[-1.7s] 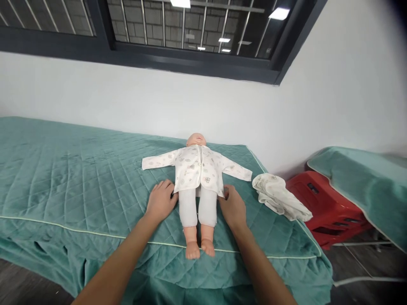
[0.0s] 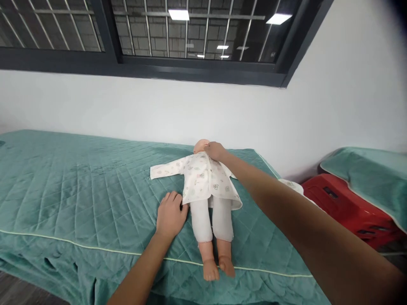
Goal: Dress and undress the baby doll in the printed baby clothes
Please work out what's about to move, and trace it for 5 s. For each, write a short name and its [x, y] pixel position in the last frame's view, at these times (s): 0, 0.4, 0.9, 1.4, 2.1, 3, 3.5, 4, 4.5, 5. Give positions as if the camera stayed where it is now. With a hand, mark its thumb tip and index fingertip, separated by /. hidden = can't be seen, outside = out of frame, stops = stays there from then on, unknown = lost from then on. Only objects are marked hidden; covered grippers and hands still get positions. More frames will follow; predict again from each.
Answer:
baby doll: [209, 191] [210, 193] [210, 193] [210, 186] [208, 185] [208, 185] [208, 185] [210, 182] [213, 177] [213, 177]
printed baby shirt: [207, 177] [207, 177] [207, 177] [209, 169] [209, 167] [208, 165] [208, 164] [210, 167] [211, 166] [212, 162]
left hand: [184, 201]/[183, 206] [184, 201]/[183, 205] [184, 186]/[186, 179] [196, 161]/[202, 161] [180, 157]/[183, 155] unknown
right hand: [204, 145]/[206, 151] [228, 156]/[225, 163] [233, 174]/[231, 180] [225, 162]/[224, 166] [231, 162]/[230, 161] unknown

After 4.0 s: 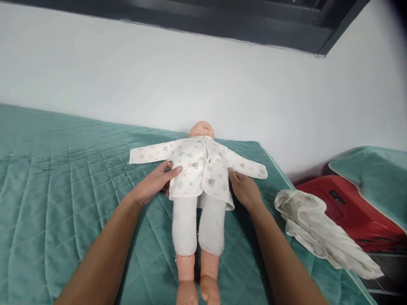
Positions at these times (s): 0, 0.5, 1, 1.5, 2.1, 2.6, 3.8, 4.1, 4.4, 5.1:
printed baby shirt: [201, 168] [201, 171] [203, 164] [203, 166] [201, 173] [202, 170] [170, 169] [161, 169] stops
printed baby pants: [319, 229] [319, 229] [319, 229] [319, 229] [319, 229] [309, 222] hidden hidden hidden hidden
left hand: [181, 168]/[180, 169] [177, 165]/[170, 174] [193, 189]/[193, 189] [197, 191]/[198, 184] [144, 170]/[143, 171] [147, 187]/[142, 180] unknown
right hand: [228, 168]/[228, 181] [233, 175]/[234, 186] [213, 194]/[217, 194] [216, 191]/[217, 187] [253, 190]/[248, 193] [328, 236]/[341, 241] unknown

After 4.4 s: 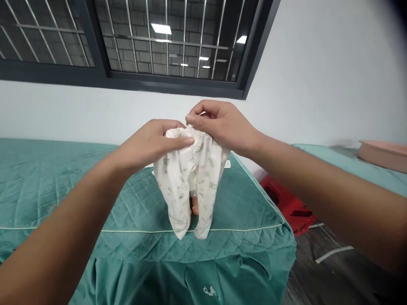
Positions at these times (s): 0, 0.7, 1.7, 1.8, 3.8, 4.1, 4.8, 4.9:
baby doll: [195, 206] [195, 206] [195, 206] [195, 206] [188, 169] [190, 166] stops
printed baby pants: [191, 174] [193, 188] [189, 201] [189, 201] [185, 208] [186, 199] [187, 195] [185, 194]
left hand: [192, 138]/[185, 134] [185, 148]/[188, 149] [194, 184]/[199, 179] [194, 189]/[198, 181] [200, 188]/[204, 185] [200, 185]/[206, 176] [198, 174]/[199, 170] [195, 172]/[195, 170]
right hand: [186, 112]/[191, 122] [202, 151]/[198, 162] [195, 159]/[186, 161] [196, 158]/[186, 162] [203, 194]/[204, 186] [208, 183]/[205, 179] [205, 177]/[205, 173] [202, 182]/[201, 173]

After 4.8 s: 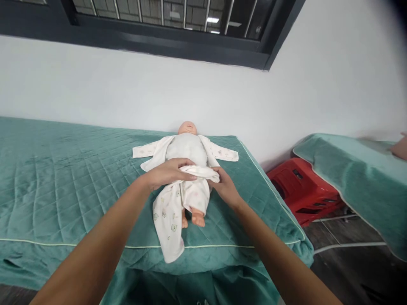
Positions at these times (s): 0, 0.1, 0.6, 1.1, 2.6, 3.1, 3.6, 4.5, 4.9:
printed baby pants: [181, 202] [179, 202] [176, 204] [174, 202] [180, 196] [185, 203] [186, 218] [193, 226] [182, 224]
left hand: [198, 178]/[200, 169] [194, 175]/[195, 170] [186, 184]/[184, 180] [180, 167]/[181, 167] [180, 174]/[180, 170] [181, 187]/[185, 183] [180, 221]/[183, 210] [179, 235]/[176, 227] [161, 219]/[164, 222]
right hand: [207, 177]/[207, 170] [204, 185]/[202, 171] [189, 177]/[189, 176] [176, 177]/[174, 175] [180, 182]/[176, 173] [178, 181]/[180, 179] [179, 196]/[180, 194] [182, 207]/[181, 200] [173, 209]/[180, 198]

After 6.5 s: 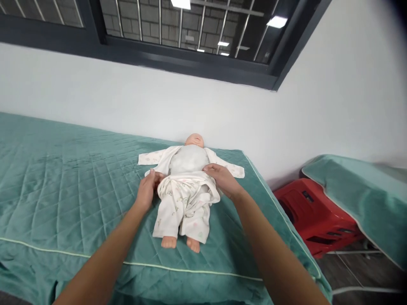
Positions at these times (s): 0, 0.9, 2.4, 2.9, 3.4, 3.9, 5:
left hand: [162, 171]/[168, 179] [192, 178]/[188, 179] [181, 179]/[181, 180] [181, 168]/[178, 172] [174, 162]/[173, 165] [175, 176]/[173, 175] [178, 174]/[182, 171]
right hand: [204, 170]/[203, 172] [200, 183]/[200, 177] [195, 180]/[193, 176] [185, 179]/[191, 178] [210, 163]/[211, 164] [209, 179]/[210, 179] [211, 177]/[212, 175]

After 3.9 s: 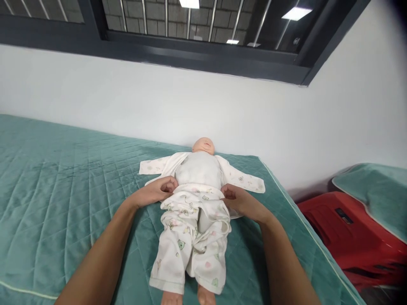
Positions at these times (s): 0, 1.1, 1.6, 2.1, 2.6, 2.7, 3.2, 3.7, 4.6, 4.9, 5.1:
printed baby pants: [193, 234] [200, 228] [198, 229] stops
left hand: [178, 195]/[176, 192] [183, 191]/[187, 188] [181, 193]/[187, 185] [182, 191]/[188, 182] [186, 188]/[192, 177] [186, 190]/[192, 178] [184, 192]/[192, 182] [181, 189]/[191, 186] [177, 183]/[178, 178] [186, 180]/[186, 178] [190, 186]/[189, 180]
right hand: [221, 199]/[222, 198] [224, 196]/[225, 192] [219, 196]/[216, 186] [218, 193]/[215, 180] [220, 190]/[215, 178] [219, 191]/[214, 179] [219, 194]/[215, 178] [221, 190]/[217, 179] [223, 191]/[224, 183] [225, 190]/[226, 182] [223, 186]/[224, 183]

